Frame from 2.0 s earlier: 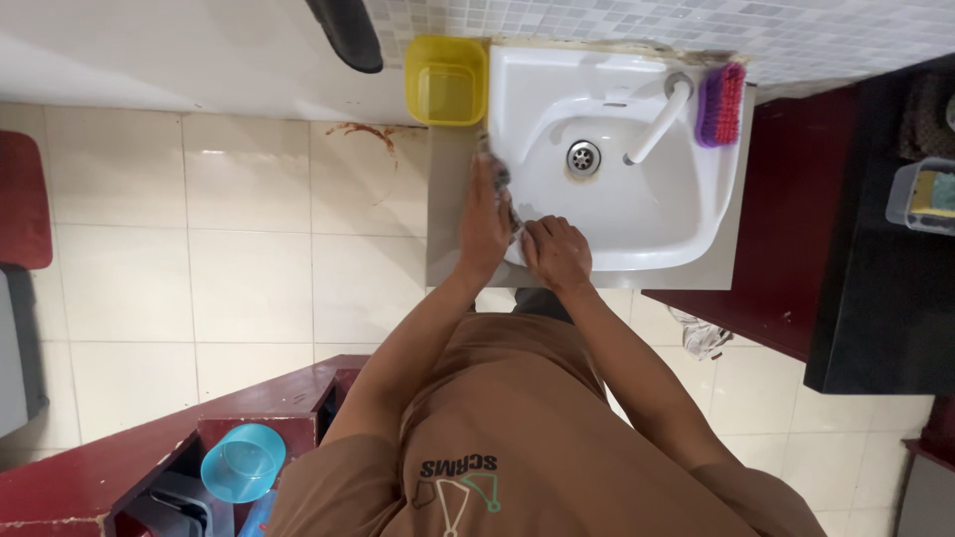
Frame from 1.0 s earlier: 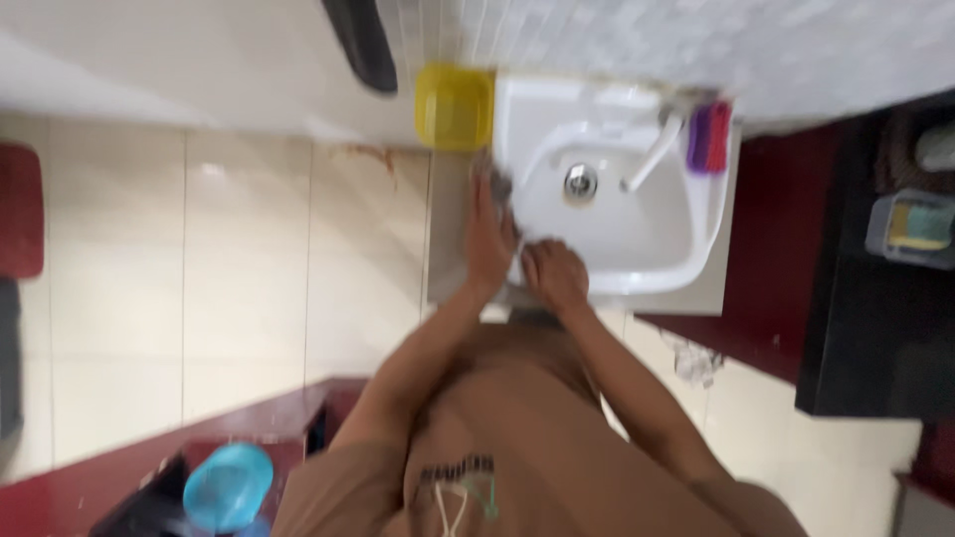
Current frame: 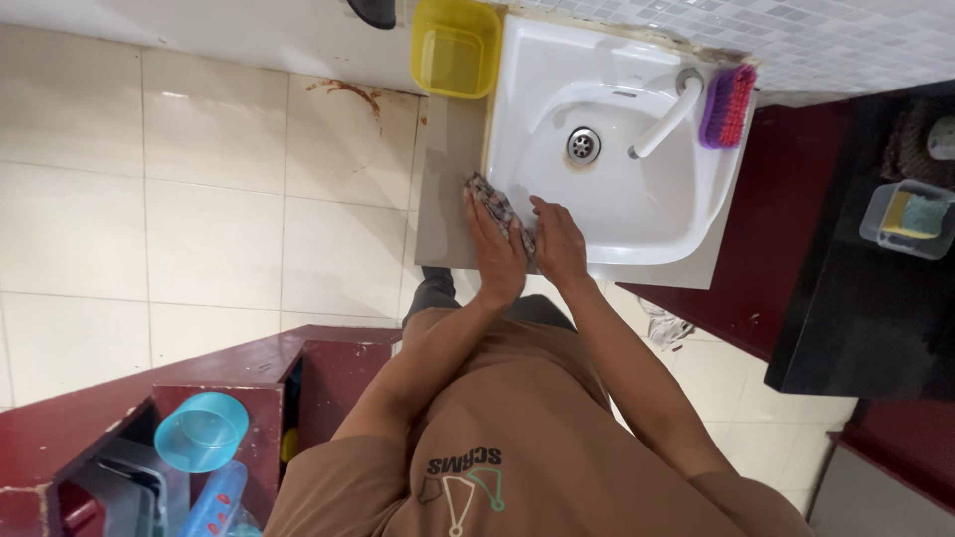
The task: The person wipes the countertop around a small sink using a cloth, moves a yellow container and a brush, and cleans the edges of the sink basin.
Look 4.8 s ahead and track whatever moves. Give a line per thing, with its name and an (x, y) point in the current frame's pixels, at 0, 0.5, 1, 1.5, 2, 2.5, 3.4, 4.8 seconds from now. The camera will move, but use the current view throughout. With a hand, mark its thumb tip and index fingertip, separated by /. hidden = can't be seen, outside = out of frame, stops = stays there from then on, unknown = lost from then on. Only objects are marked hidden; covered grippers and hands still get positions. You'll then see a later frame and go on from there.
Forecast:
grey checked cloth: (500, 209) (472, 169) (472, 209) (488, 238) (476, 216) (490, 238) (501, 243) (489, 238)
left hand: (513, 220)/(474, 195) (481, 181)/(452, 158) (487, 211)/(442, 191) (508, 227)/(453, 241) (504, 231)/(488, 204) (507, 232)/(456, 242) (523, 234)/(466, 254) (506, 238)/(460, 237)
right hand: (542, 221)/(534, 200) (574, 238)/(575, 230) (569, 240)/(569, 236) (566, 246)/(565, 234) (574, 251)/(567, 237) (570, 254)/(564, 240) (572, 259)/(564, 242) (578, 253)/(570, 242)

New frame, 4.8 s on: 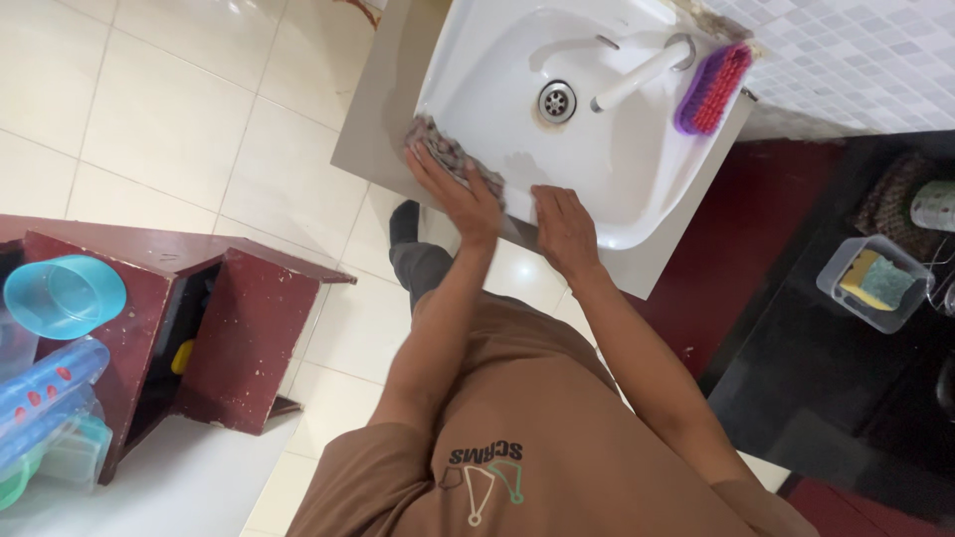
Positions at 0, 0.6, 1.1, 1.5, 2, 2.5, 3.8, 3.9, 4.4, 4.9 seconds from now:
grey checked cloth: (451, 157) (433, 119) (455, 55) (471, 29) (468, 53) (470, 75) (481, 43) (473, 58) outside (458, 60)
left hand: (469, 163)/(420, 145) (443, 129)/(409, 97) (462, 76)/(435, 25) (475, 65)/outside (469, 87)/(454, 16) (468, 98)/(461, 36) (471, 95)/(479, 25) (470, 99)/(466, 30) outside (461, 71)/(446, 11)
right hand: (541, 204)/(536, 189) (539, 205)/(533, 188) (539, 202)/(543, 182) (544, 182)/(548, 176) (552, 173)/(553, 173) stops

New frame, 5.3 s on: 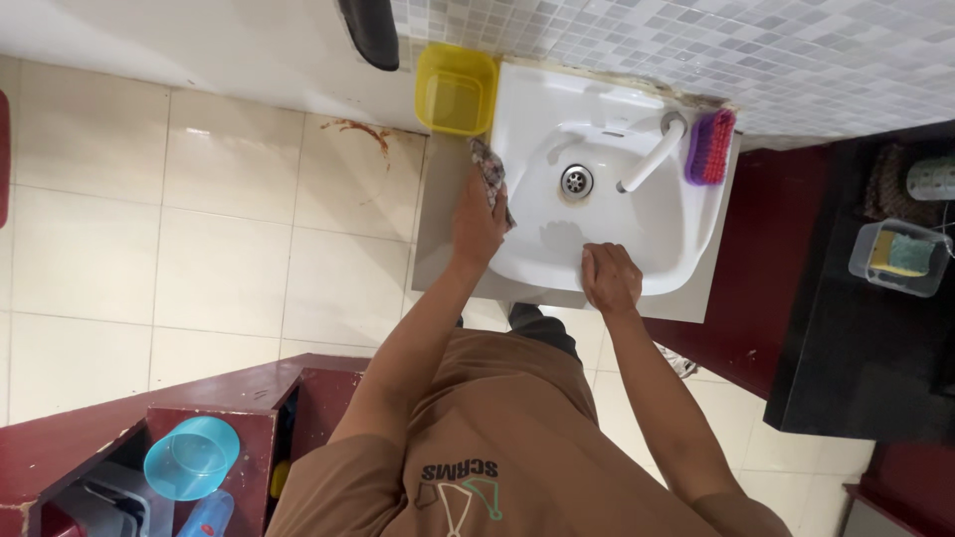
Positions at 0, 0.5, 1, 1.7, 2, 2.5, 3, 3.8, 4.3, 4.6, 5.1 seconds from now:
grey checked cloth: (491, 176) (506, 166) (494, 209) (493, 213) (510, 173) (488, 210) (503, 169) (503, 173) (500, 195) (489, 201) (504, 174)
left hand: (504, 191)/(479, 160) (500, 204)/(516, 157) (506, 232)/(489, 191) (503, 227)/(479, 192) (511, 208)/(520, 170) (497, 222)/(474, 191) (509, 203)/(511, 161) (508, 207)/(511, 166) (506, 225)/(509, 186) (500, 211)/(476, 176) (504, 214)/(514, 171)

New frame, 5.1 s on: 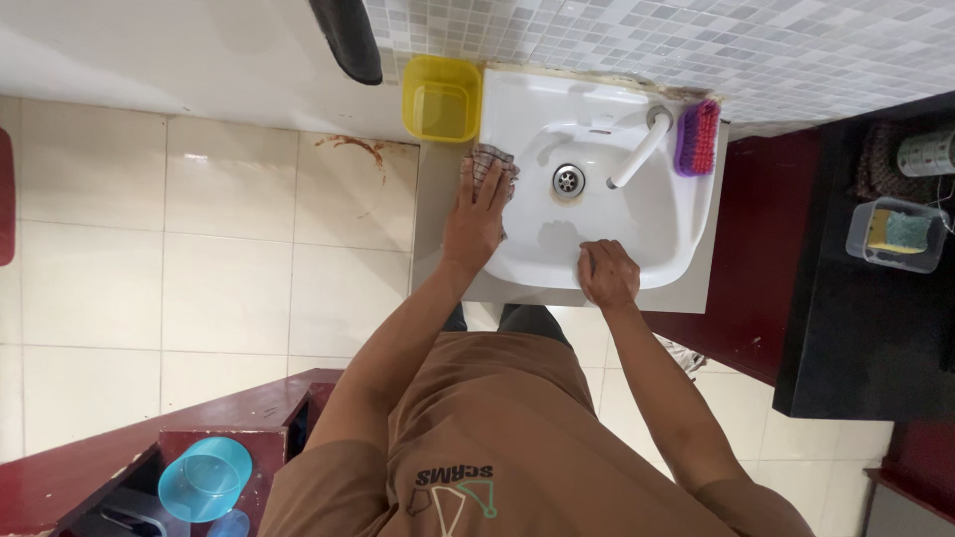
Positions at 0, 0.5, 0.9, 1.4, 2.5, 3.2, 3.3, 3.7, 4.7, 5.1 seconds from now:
grey checked cloth: (494, 176) (482, 194) (493, 174) (485, 212) (495, 172) (499, 167) (498, 168) (487, 219) (478, 198) (491, 194)
left hand: (497, 215)/(503, 172) (494, 206)/(466, 169) (500, 210)/(499, 165) (493, 225)/(467, 191) (506, 207)/(503, 165) (504, 205)/(511, 165) (506, 204)/(513, 164) (495, 227)/(470, 192) (491, 208)/(466, 180) (497, 222)/(499, 182)

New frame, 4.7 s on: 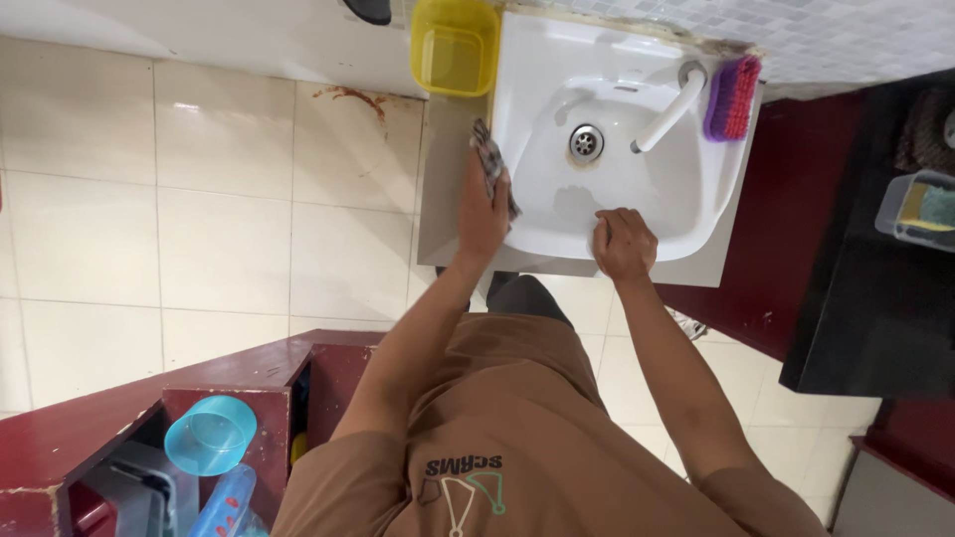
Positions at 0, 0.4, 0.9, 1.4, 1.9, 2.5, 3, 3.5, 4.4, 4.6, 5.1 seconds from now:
grey checked cloth: (491, 164) (506, 160) (497, 207) (495, 177) (495, 230) (488, 221) (514, 247) (436, 203) (447, 207) (454, 213) (538, 241)
left hand: (506, 176)/(478, 144) (512, 191)/(515, 147) (509, 216)/(476, 189) (502, 216)/(507, 175) (515, 228)/(468, 229) (519, 241)/(496, 215) (541, 244)/(489, 254) (442, 214)/(422, 200) (468, 221)/(432, 200) (486, 226)/(454, 206) (550, 269)/(562, 244)
right hand: (605, 219)/(600, 219) (605, 217)/(599, 216) (601, 224)/(599, 223) (594, 229)/(595, 233) (590, 237)/(591, 241) (582, 252)/(581, 239) (589, 254)/(574, 235) (596, 257)/(580, 240) (599, 258)/(583, 245) (599, 255)/(583, 240) (613, 250)/(608, 222)

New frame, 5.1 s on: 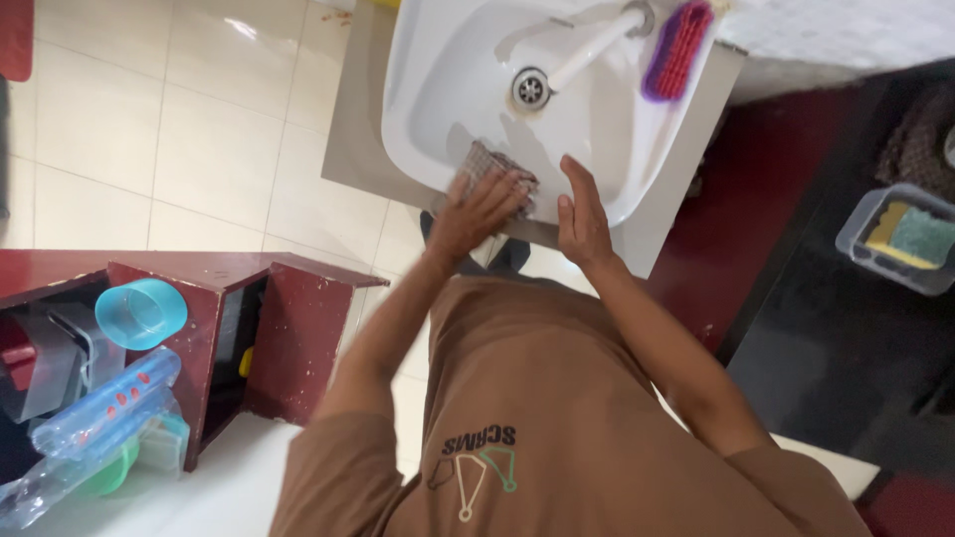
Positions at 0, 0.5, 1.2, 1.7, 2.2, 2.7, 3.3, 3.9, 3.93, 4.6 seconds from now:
grey checked cloth: (498, 178) (516, 180) (564, 199) (574, 202) (643, 194) (643, 195) (657, 226) (654, 203) (649, 202) (609, 199)
left hand: (509, 213)/(521, 184) (539, 217)/(545, 166) (478, 141)/(491, 120) (485, 150)/(498, 135) (490, 150)/(505, 137) (492, 150)/(509, 139) (491, 145)/(507, 134) (462, 136)/(483, 127) (465, 139)/(486, 129) (543, 155)/(549, 139)
right hand: (566, 195)/(566, 163) (594, 180)/(594, 152) (489, 212)/(510, 175) (537, 189)/(586, 219) (620, 201)/(662, 191) (609, 199)/(650, 200) (645, 229)/(671, 226) (623, 203)/(657, 187) (610, 209)/(643, 190) (568, 217)/(590, 188)

